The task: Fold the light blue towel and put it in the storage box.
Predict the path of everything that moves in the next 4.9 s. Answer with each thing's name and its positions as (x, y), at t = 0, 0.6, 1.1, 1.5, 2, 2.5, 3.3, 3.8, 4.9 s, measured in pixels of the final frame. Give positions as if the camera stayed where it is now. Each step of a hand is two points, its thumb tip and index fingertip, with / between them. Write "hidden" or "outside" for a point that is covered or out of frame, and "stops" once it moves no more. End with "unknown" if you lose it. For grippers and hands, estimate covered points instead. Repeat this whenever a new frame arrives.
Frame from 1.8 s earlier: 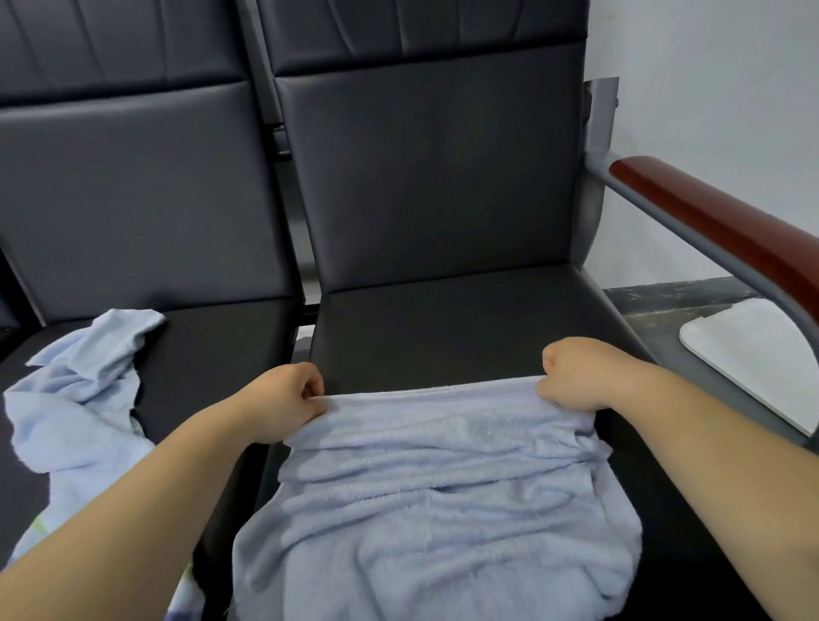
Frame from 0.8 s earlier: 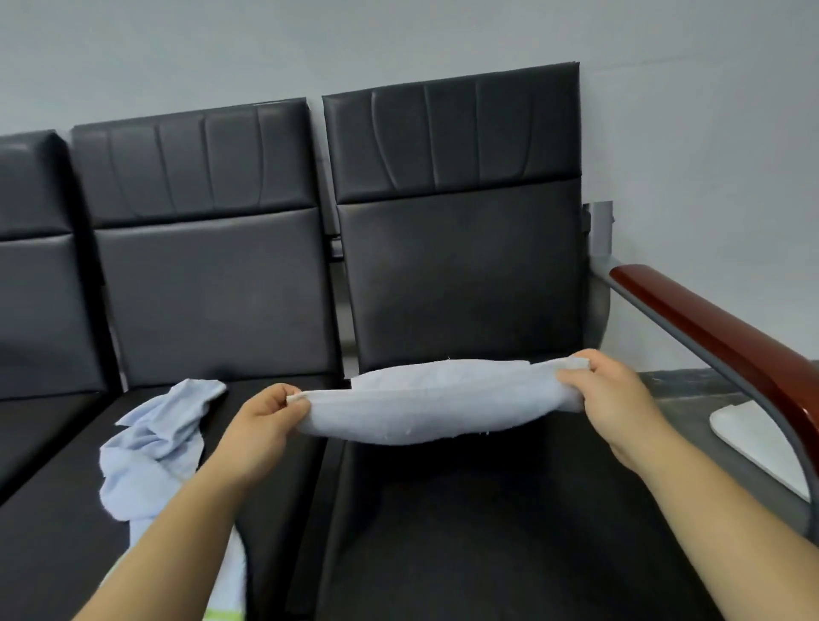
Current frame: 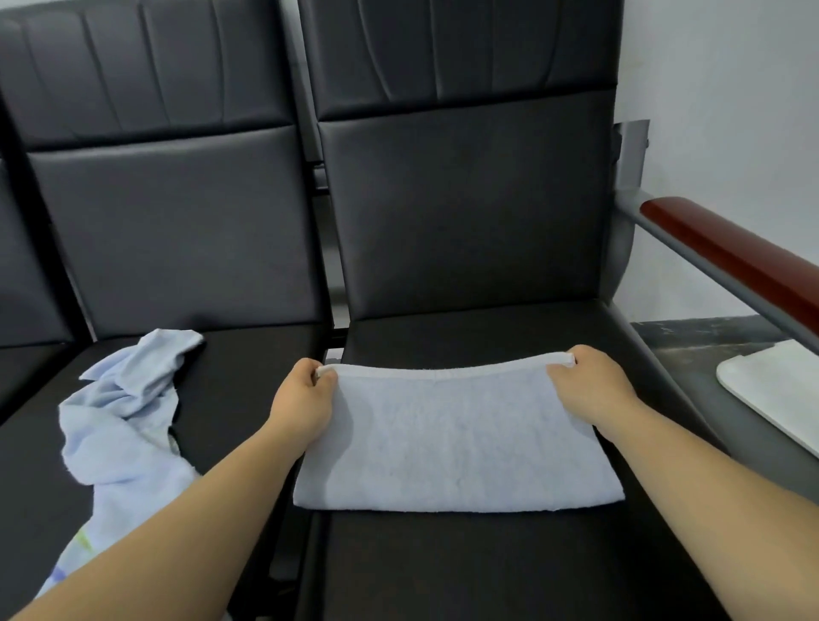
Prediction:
plain light blue towel: (454, 438) (459, 441) (464, 462) (454, 450) (468, 506) (445, 471) outside outside hidden
left hand: (326, 368)/(329, 378) (423, 449)/(423, 444) (429, 482)/(427, 442) (463, 545)/(463, 539) (375, 475)/(361, 474) (361, 411)/(340, 435) outside/(794, 398) outside (345, 449)/(342, 414)
right hand: (557, 367)/(560, 377) (537, 426)/(531, 426) (506, 533)/(516, 519) (514, 603)/(511, 535) (505, 429)/(499, 430) (476, 388)/(501, 408) outside unknown

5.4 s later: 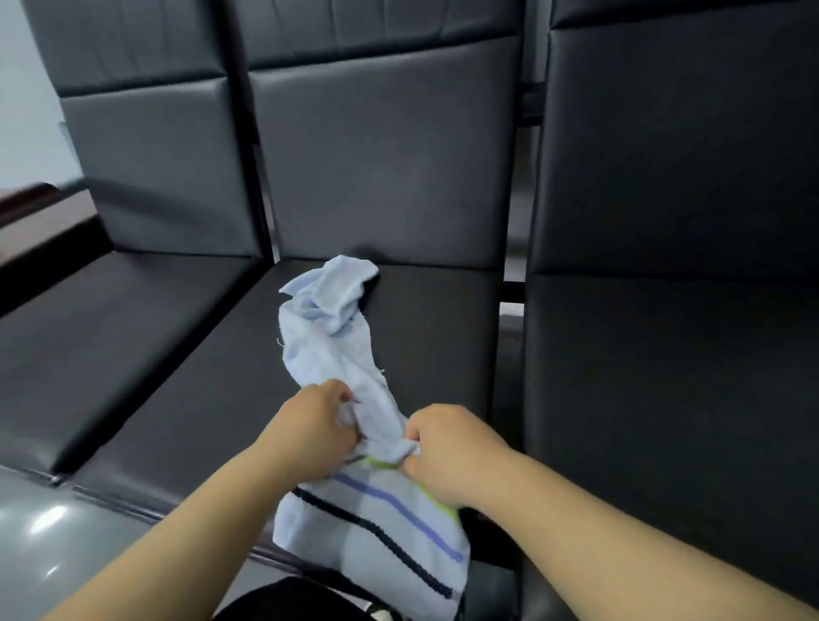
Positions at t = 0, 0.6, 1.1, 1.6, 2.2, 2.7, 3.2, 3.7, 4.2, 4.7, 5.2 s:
light blue striped towel: (365, 429) (626, 396) outside (777, 402) outside outside outside outside outside outside outside
left hand: (350, 426)/(352, 404) (526, 393)/(534, 385) (756, 466)/(748, 439) (720, 448)/(704, 455) (726, 412)/(696, 404) (686, 363)/(665, 368) (687, 364)/(664, 372) (691, 338)/(672, 336) (676, 329)/(663, 314) (661, 327)/(648, 309) (626, 342)/(667, 315)
right hand: (407, 454)/(425, 463) (696, 364)/(692, 376) outside (816, 468)/(786, 456) outside (812, 375)/outside (802, 367)/(791, 363) (809, 412)/(803, 391) (798, 448)/(806, 429) (796, 465)/outside (811, 466)/outside

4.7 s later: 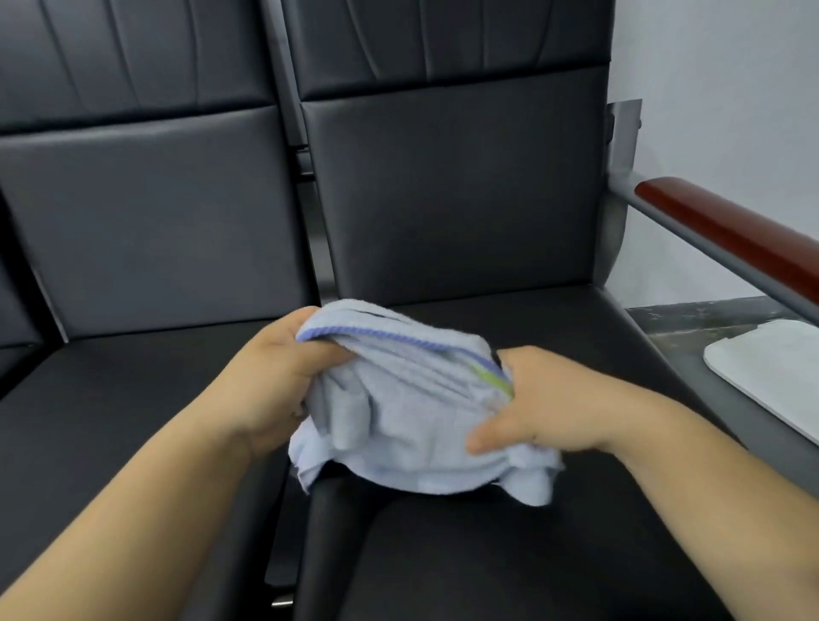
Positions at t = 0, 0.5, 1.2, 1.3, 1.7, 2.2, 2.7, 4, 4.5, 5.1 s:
light blue striped towel: (416, 403) (415, 414) (426, 418) (422, 419) (418, 266) (449, 450) (450, 526) (453, 525) (453, 525) (445, 521)
left hand: (357, 356)/(367, 339) (344, 374)/(376, 342) (366, 404)/(372, 360) (356, 414)/(348, 384) (299, 233)/(291, 231) (363, 495)/(343, 460) (373, 481)/(330, 501) (336, 427)/(323, 438) (328, 417)/(317, 427) (311, 412)/(301, 416)
right hand: (470, 450)/(490, 426) (482, 447)/(504, 428) (488, 422)/(504, 408) (490, 400)/(513, 386) (520, 227)/(522, 229) (537, 479)/(555, 447) (508, 488)/(541, 489) (533, 397)/(536, 401) (523, 404)/(524, 404) (536, 398)/(528, 394)

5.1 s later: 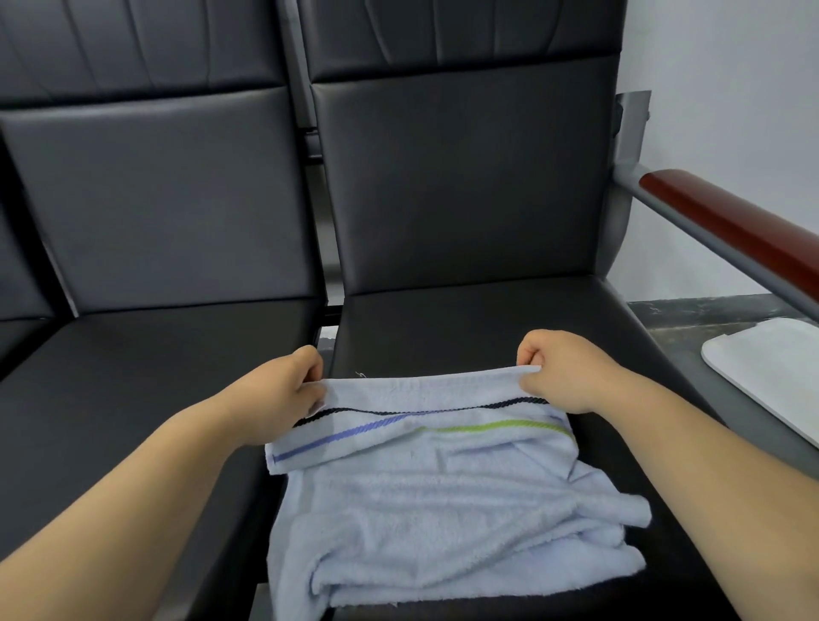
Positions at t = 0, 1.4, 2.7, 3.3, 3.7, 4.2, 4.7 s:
light blue striped towel: (442, 493) (463, 388) (481, 429) (473, 438) (473, 421) (469, 447) (461, 447)
left hand: (315, 387)/(306, 390) (305, 370)/(290, 378) (384, 390)/(375, 366) (407, 411)/(413, 386) (435, 532)/(488, 475) (388, 452)/(396, 455) (379, 379)/(378, 384)
right hand: (533, 380)/(525, 376) (604, 373)/(616, 384) (551, 395)/(556, 390) (537, 457)/(531, 467) (523, 533)/(494, 475) (541, 476)/(538, 463) (521, 387)/(532, 368)

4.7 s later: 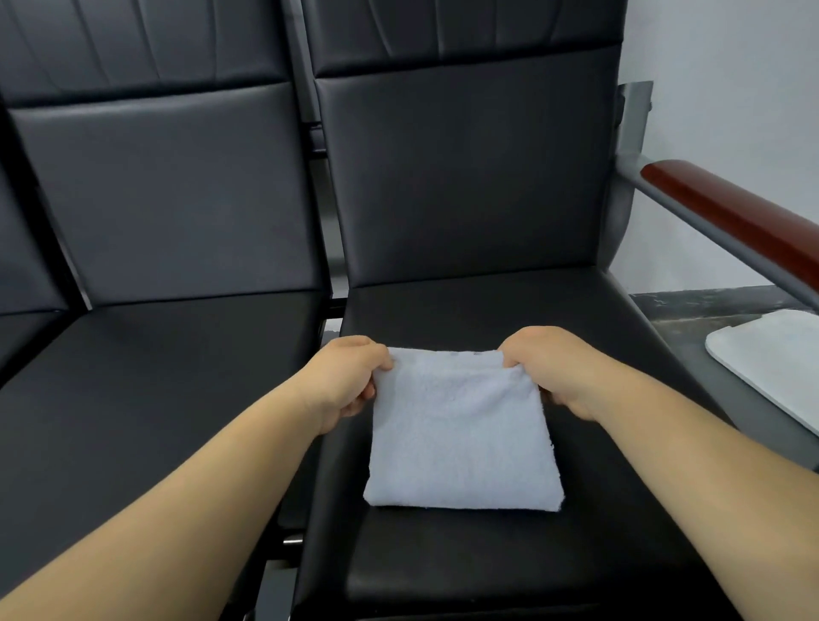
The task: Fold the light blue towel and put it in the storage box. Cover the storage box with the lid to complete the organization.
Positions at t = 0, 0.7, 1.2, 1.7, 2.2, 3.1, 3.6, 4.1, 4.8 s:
light blue striped towel: (461, 429) (470, 349) outside outside outside outside outside outside outside
left hand: (383, 365)/(381, 369) (414, 339)/(428, 343) outside outside outside outside outside outside outside
right hand: (519, 373)/(530, 354) (520, 312)/(514, 307) outside outside outside outside outside outside outside

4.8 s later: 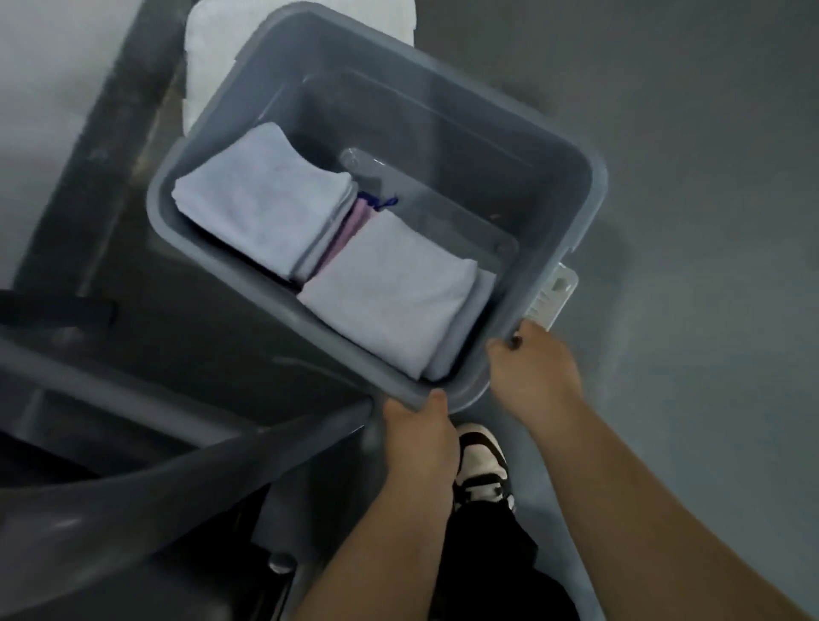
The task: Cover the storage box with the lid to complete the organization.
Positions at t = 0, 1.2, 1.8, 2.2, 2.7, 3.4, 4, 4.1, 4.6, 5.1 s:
light blue striped towel: (390, 292) (303, 264) (194, 256) (182, 255) (182, 255) (182, 255) hidden hidden hidden hidden
gray plastic storage box: (380, 211) (295, 179) (173, 171) (159, 120) (207, 120) (248, 138) stops
white plastic box lid: (237, 32) (237, 32) (237, 32) (237, 32) outside outside (148, 20) (140, 56) (122, 94) (116, 76)
left hand: (440, 391)/(429, 397) (409, 304)/(421, 294) (289, 275)/(302, 263) (298, 130)/(288, 146) (335, 77)/(325, 103) (195, 35)/(221, 67) (222, 184)/(234, 192) (245, 207)/(253, 210) (240, 229)/(199, 271) (234, 221)/(207, 247)
right hand: (501, 338)/(503, 346) (442, 204)/(468, 204) (312, 177)/(342, 187) (368, 90)/(387, 128) (395, 112)/(386, 110) (389, 85)/(345, 55) (342, 97)/(293, 54) (322, 98)/(280, 56) (272, 110)/(302, 111) (262, 88)/(301, 97)

